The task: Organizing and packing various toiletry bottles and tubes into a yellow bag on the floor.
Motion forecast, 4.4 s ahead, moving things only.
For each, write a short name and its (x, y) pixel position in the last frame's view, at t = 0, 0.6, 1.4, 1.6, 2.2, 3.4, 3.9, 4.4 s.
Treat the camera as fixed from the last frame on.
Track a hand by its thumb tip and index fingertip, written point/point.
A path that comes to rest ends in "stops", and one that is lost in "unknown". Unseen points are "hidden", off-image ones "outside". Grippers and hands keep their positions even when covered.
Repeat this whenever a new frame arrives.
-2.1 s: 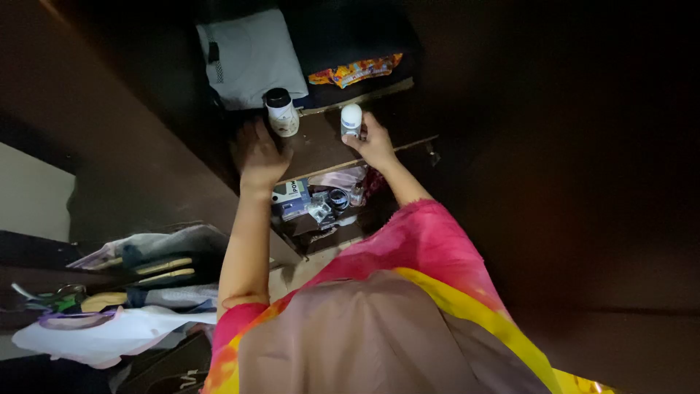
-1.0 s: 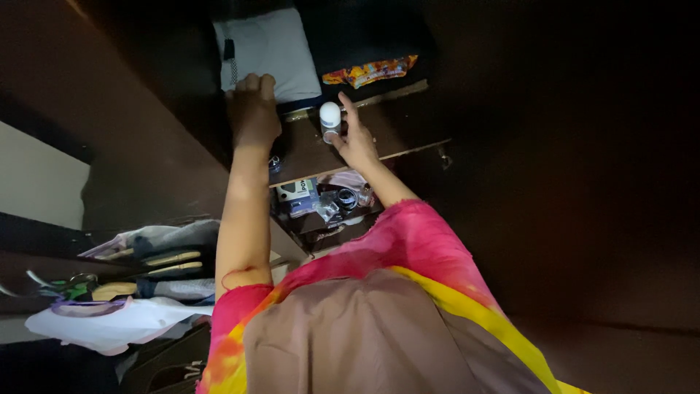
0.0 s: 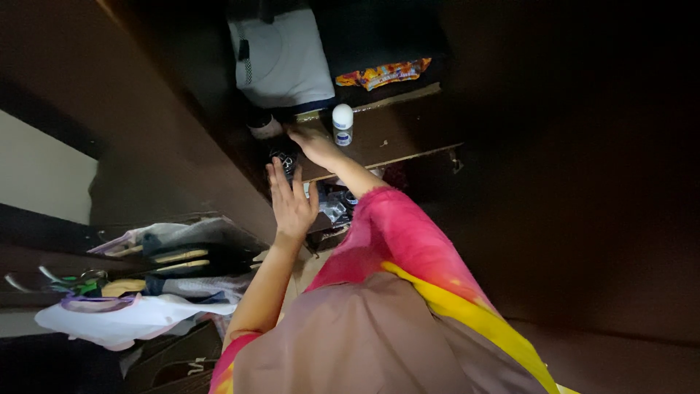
white roll-on deodorant: (342, 125) (342, 125) (342, 125) (342, 125) (342, 125) (342, 125) (323, 120) (298, 122)
left hand: (311, 183)/(296, 165) (313, 183)/(298, 166) (310, 180)/(298, 163) (305, 182)/(295, 166) (301, 188)/(278, 176) (300, 189)/(283, 174) (306, 190)/(298, 172) (309, 192)/(301, 173)
right hand: (292, 133)/(288, 130) (280, 129)/(286, 102) (272, 128)/(283, 91) (328, 116)/(345, 88) (296, 177)/(302, 119) (307, 131)/(325, 107) (324, 136)/(332, 118) (306, 134)/(312, 113)

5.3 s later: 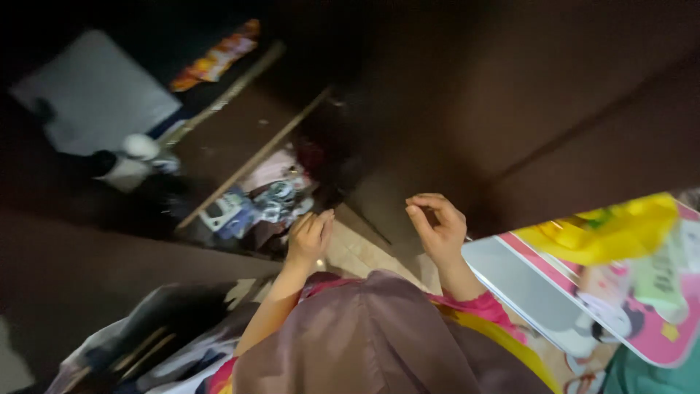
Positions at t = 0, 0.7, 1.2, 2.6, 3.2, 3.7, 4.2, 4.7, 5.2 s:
yellow tote bag: (602, 232) (602, 232) (499, 156) (513, 151) (522, 155) (523, 156) (500, 158) (509, 154) (518, 157)
slim olive-green bottle: hidden (558, 140) (558, 140) (494, 182) (508, 197) (514, 163) (469, 123) (466, 133) (475, 136)
left hand: (330, 216)/(329, 212) (471, 224)/(470, 220) (464, 181)/(462, 175) (452, 181)/(444, 171) (472, 226)/(460, 197) (483, 181)/(477, 184) (445, 142)/(449, 141) (448, 148)/(447, 150) (468, 161)/(449, 146)
right hand: (411, 208)/(416, 201) (520, 186)/(522, 183) (504, 177)/(507, 148) (531, 175)/(526, 163) (697, 111)/(675, 115) (524, 175)/(529, 175) (506, 184)/(506, 162) (513, 169)/(519, 136) (537, 177)/(539, 149)

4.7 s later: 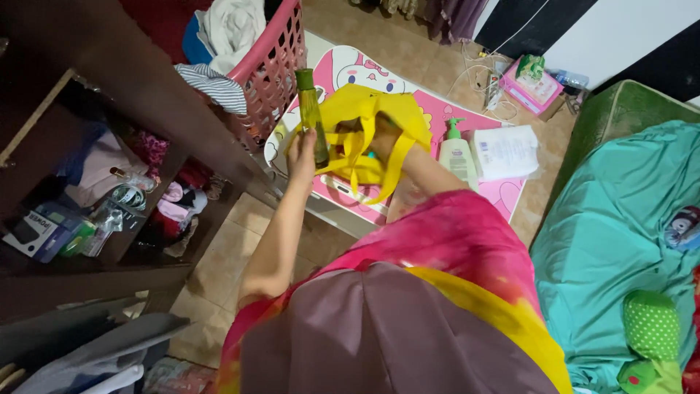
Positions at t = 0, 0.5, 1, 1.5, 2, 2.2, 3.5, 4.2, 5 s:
yellow tote bag: (366, 134) (370, 139) (364, 139) (354, 141) (351, 145) (361, 153) (167, 309) stops
slim olive-green bottle: (312, 118) (328, 118) (351, 146) (367, 189) stops
teal tube with yellow cap: hidden (405, 132) (437, 156) (427, 151) (407, 164) (422, 207) (211, 247) (19, 253) outside
blue-white bottle with mint cap: hidden hidden hidden hidden (333, 164) (329, 195) (155, 275) outside outside
left hand: (310, 131)/(315, 130) (337, 140)/(316, 125) (339, 144)/(337, 127) (334, 139)/(324, 118) (330, 165)/(308, 145) (314, 170)/(308, 154) (133, 257)/(122, 242) outside outside
right hand: (379, 145)/(380, 109) (398, 152)/(394, 124) (418, 153)/(421, 128) (408, 153)/(410, 133) (418, 187)/(420, 171) (433, 220)/(432, 202) (207, 247)/(182, 231) (5, 289)/outside outside

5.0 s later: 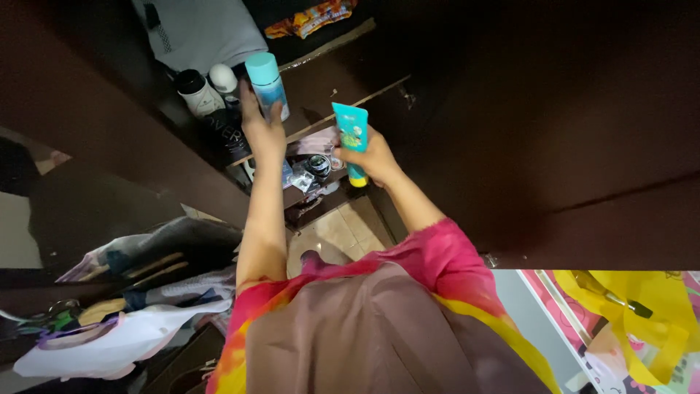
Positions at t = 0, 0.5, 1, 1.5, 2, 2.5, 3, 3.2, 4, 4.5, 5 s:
teal tube with yellow cap: (352, 142) (302, 123) (300, 106) (290, 88) (297, 83) (282, 88) (256, 86) (255, 85) (251, 88) stops
blue-white bottle with mint cap: (268, 86) (270, 77) (256, 61) (249, 56) (234, 45) (234, 45) (234, 45) (234, 45) (234, 45) (240, 43) (244, 42)
left hand: (277, 102)/(244, 82) (290, 150)/(277, 134) (284, 150)/(277, 140) (283, 151)/(280, 144) (282, 154)/(280, 147) (293, 143)/(278, 131) (287, 135)/(273, 123) (283, 131)/(275, 118) (249, 75)/(230, 54) (248, 96)/(215, 69) (269, 149)/(260, 134)
right hand: (336, 154)/(338, 130) (310, 141)/(299, 123) (303, 122)/(293, 95) (283, 107)/(268, 58) (288, 100)/(287, 51) (289, 115)/(291, 87) (276, 119)/(270, 75) (277, 117)/(276, 72) (272, 112)/(268, 95) (273, 102)/(275, 84) (285, 108)/(275, 81)

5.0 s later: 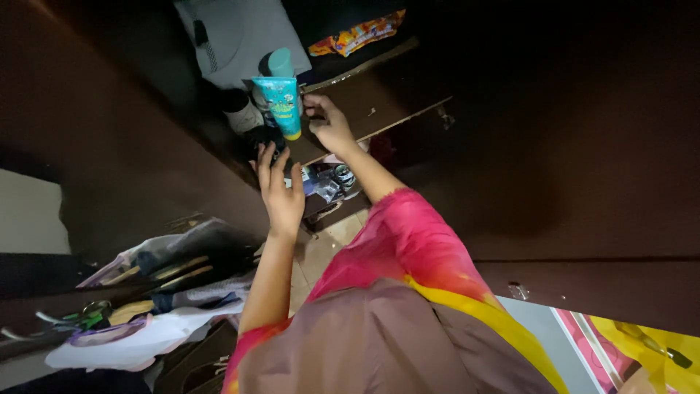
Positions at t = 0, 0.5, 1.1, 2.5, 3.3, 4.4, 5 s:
yellow tote bag: (653, 349) (653, 349) (653, 349) (653, 349) outside outside outside
teal tube with yellow cap: (281, 106) (281, 106) (285, 104) (275, 59) stops
blue-white bottle with mint cap: (284, 71) (286, 70) (291, 71) (284, 42) stops
left hand: (296, 165)/(288, 151) (303, 153)/(288, 135) (306, 146)/(303, 133) (570, 297)/(573, 295) (615, 251)/(633, 216) (684, 329)/(695, 312) (656, 309)/(648, 284)
right hand: (312, 125)/(304, 99) (300, 112)/(300, 85) (308, 128)/(308, 84) (616, 311)/(618, 303) (699, 291)/outside outside outside

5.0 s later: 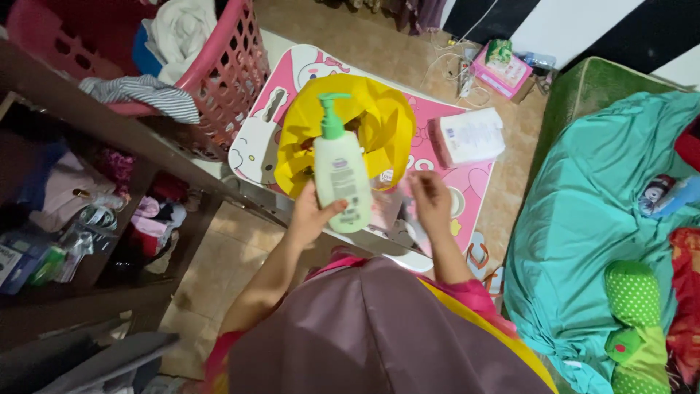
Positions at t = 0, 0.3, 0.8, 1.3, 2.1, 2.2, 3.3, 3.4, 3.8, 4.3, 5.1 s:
green pump bottle: (341, 175) (316, 176) (293, 190) (184, 240) outside outside outside outside outside outside outside
pink pump bottle: (386, 206) (378, 198) (392, 171) (304, 217) outside outside outside outside outside outside outside
left hand: (344, 203)/(337, 181) (324, 201)/(315, 180) (306, 217)/(296, 189) (216, 258)/(198, 238) (9, 239)/outside (8, 234)/outside outside outside outside outside outside
right hand: (413, 180)/(413, 177) (396, 189)/(418, 174) (400, 179)/(407, 174) (328, 224)/(326, 188) (52, 189)/(51, 155) (26, 187)/(18, 154) outside outside outside outside outside/(18, 101)

